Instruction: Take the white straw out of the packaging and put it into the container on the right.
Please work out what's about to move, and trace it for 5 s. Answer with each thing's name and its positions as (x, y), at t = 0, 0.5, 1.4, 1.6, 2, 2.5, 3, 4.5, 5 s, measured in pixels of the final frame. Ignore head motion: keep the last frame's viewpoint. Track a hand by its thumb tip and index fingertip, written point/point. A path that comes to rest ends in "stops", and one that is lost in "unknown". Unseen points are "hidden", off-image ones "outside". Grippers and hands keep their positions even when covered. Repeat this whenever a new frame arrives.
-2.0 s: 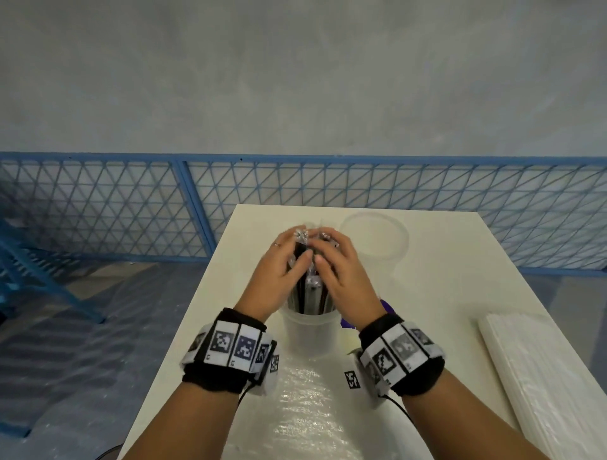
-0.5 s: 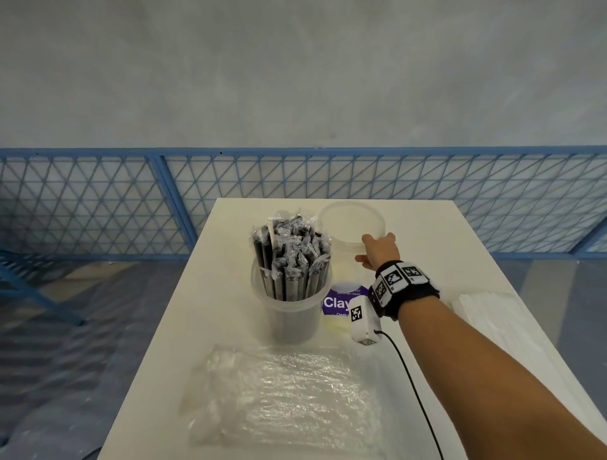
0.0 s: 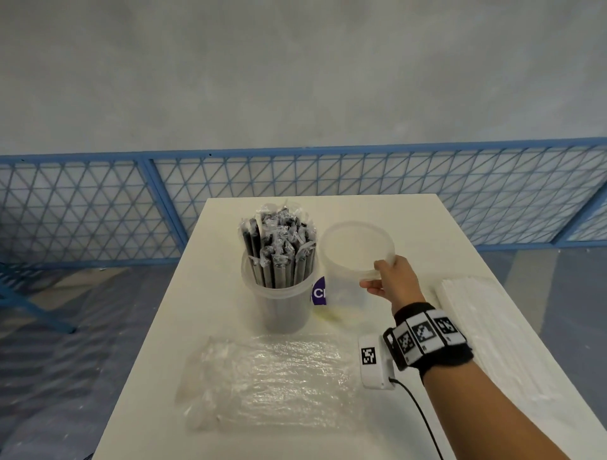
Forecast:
clear plastic tub: (354, 266) (373, 268) stops
clear plastic bag of white straws: (498, 340) (498, 340) (461, 342) (470, 330) (464, 302) (342, 319) (300, 325) (291, 320) (291, 335)
right hand: (378, 264)/(378, 259) (447, 301)/(461, 287) (482, 365)/(509, 354) (488, 339)/(484, 340) (473, 315)/(458, 295) (378, 325)/(425, 260) (339, 277)/(335, 278) (292, 313)/(281, 268) (277, 329)/(267, 299)

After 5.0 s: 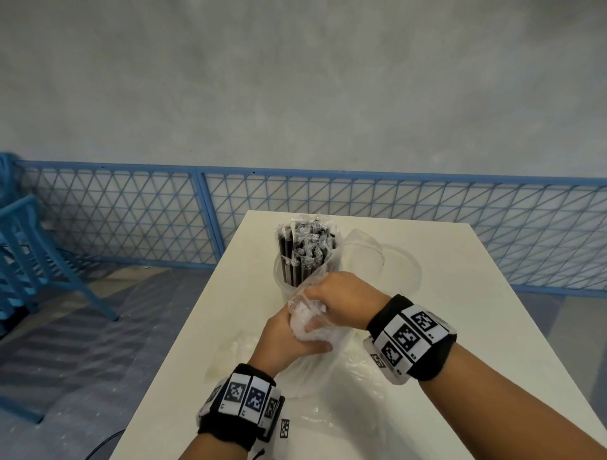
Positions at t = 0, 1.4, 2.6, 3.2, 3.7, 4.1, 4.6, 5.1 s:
clear plastic bag of white straws: (311, 337) (305, 335) (304, 334) (315, 336) (311, 327) (314, 323) stops
bunch of white wrapped straws: (307, 311) (313, 268) (354, 244) (374, 244) (429, 220) (466, 238) (578, 184) (503, 184)
left hand: (329, 351)/(315, 313) (329, 334)/(309, 290) (329, 325)/(308, 288) (340, 325)/(319, 285) (325, 323)/(305, 290) (326, 324)/(302, 289) (323, 323)/(305, 292) (325, 323)/(308, 292)
right hand: (300, 321)/(294, 296) (307, 238)/(299, 239) (314, 245)/(324, 239) (326, 249)/(337, 244) (400, 202)/(398, 215) (446, 217)/(439, 229) (537, 169)/(533, 179) (447, 189)/(457, 192)

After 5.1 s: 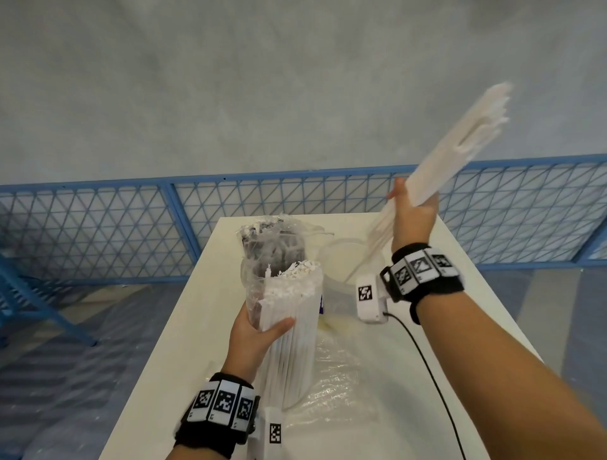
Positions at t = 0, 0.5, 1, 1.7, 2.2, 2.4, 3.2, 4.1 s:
clear plastic bag of white straws: (287, 324) (290, 324) (281, 325) (270, 323) (269, 322) (269, 323) (271, 331) (273, 321)
bunch of white wrapped straws: (432, 173) (333, 273) stops
bunch of white wrapped straws: hidden hidden hidden hidden hidden hidden (289, 305) (304, 283)
left hand: (293, 323)/(276, 293) (296, 327)/(278, 292) (292, 332)/(272, 288) (289, 331)/(261, 287) (286, 325)/(259, 281) (287, 331)/(260, 283) (291, 339)/(263, 284) (292, 329)/(260, 282)
right hand: (396, 180)/(406, 182) (338, 209)/(351, 200) (311, 276)/(313, 244) (293, 282)/(297, 296) (279, 310)/(274, 275) (278, 313)/(280, 274) (266, 322)/(278, 289) (287, 254)/(290, 242)

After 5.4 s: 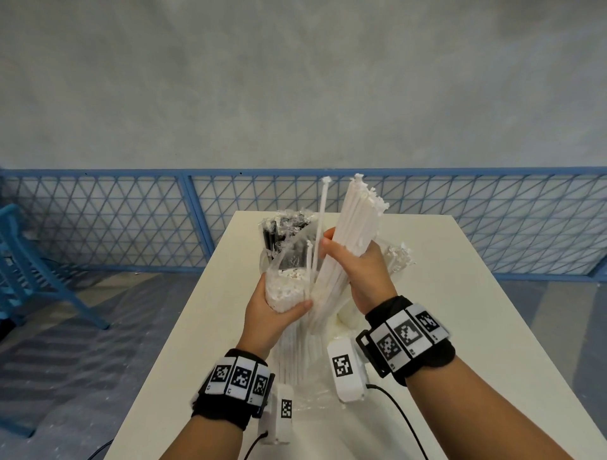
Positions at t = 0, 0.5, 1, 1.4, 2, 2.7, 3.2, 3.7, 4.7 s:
bunch of white wrapped straws: (345, 247) (346, 241) (387, 240) (443, 210) (423, 207) (373, 238) (378, 249) (363, 251) (357, 260)
left hand: (312, 304)/(287, 268) (310, 304)/(287, 271) (301, 299)/(278, 269) (304, 298)/(282, 269) (308, 297)/(286, 269) (308, 297)/(289, 269) (310, 295)/(290, 267) (306, 296)/(287, 268) (304, 317)/(291, 281)
right hand: (322, 242)/(323, 237) (322, 233)/(325, 230) (390, 212)/(391, 214) (431, 188)/(444, 190) (400, 190)/(405, 189) (355, 235)/(362, 229) (366, 232)/(378, 225) (340, 255)/(356, 242) (302, 298)/(304, 262)

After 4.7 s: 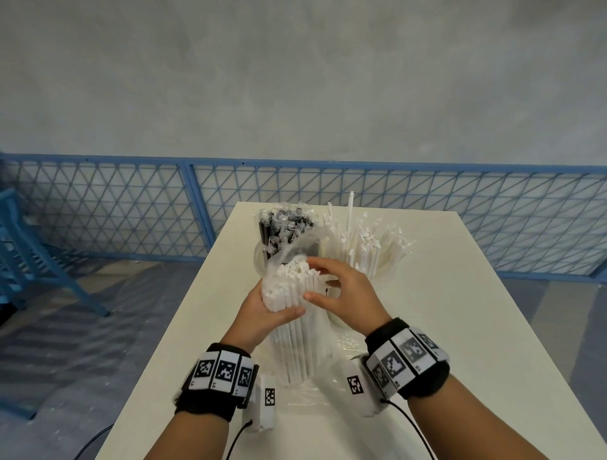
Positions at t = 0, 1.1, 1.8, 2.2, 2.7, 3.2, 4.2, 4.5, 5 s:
bunch of white wrapped straws: hidden (318, 291) (351, 257) (358, 264) (404, 233) (417, 200) (362, 247) hidden hidden
left hand: (305, 312)/(293, 275) (312, 314)/(295, 273) (309, 307)/(296, 279) (317, 305)/(302, 274) (304, 298)/(290, 277) (304, 295)/(290, 274) (302, 298)/(290, 278) (303, 300)/(290, 278) (306, 310)/(292, 275)
right hand: (304, 293)/(307, 256) (294, 301)/(303, 277) (346, 220)/(350, 214) (330, 266)/(338, 252) (394, 210)/(401, 211) (390, 187)/(405, 182) (341, 247)/(358, 236) (337, 259)/(335, 247) (312, 295)/(320, 265)

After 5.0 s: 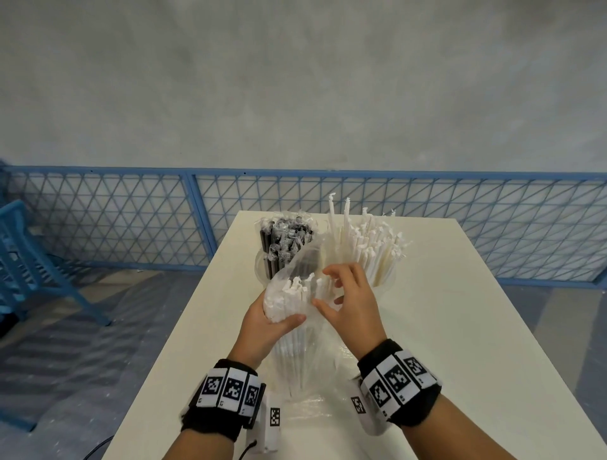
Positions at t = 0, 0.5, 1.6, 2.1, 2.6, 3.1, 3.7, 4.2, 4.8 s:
clear plastic bag of white straws: (298, 318) (297, 321) (293, 322) (292, 322) (293, 314) (293, 318) (287, 317) (286, 328) (301, 334)
bunch of white wrapped straws: hidden hidden (344, 275) (364, 266) (381, 245) (361, 250) (359, 247) hidden hidden
left hand: (306, 316)/(292, 282) (308, 328)/(297, 291) (300, 316)/(300, 303) (293, 307)/(289, 303) (292, 302)/(287, 301) (295, 309)/(290, 306) (288, 309)/(284, 304) (294, 313)/(287, 303) (316, 366)/(286, 280)
right hand: (312, 301)/(320, 272) (299, 311)/(326, 268) (339, 252)/(334, 252) (357, 246)/(365, 242) (355, 235)/(358, 237) (338, 249)/(344, 246) (349, 232)/(347, 223) (299, 288)/(292, 282) (284, 338)/(292, 319)

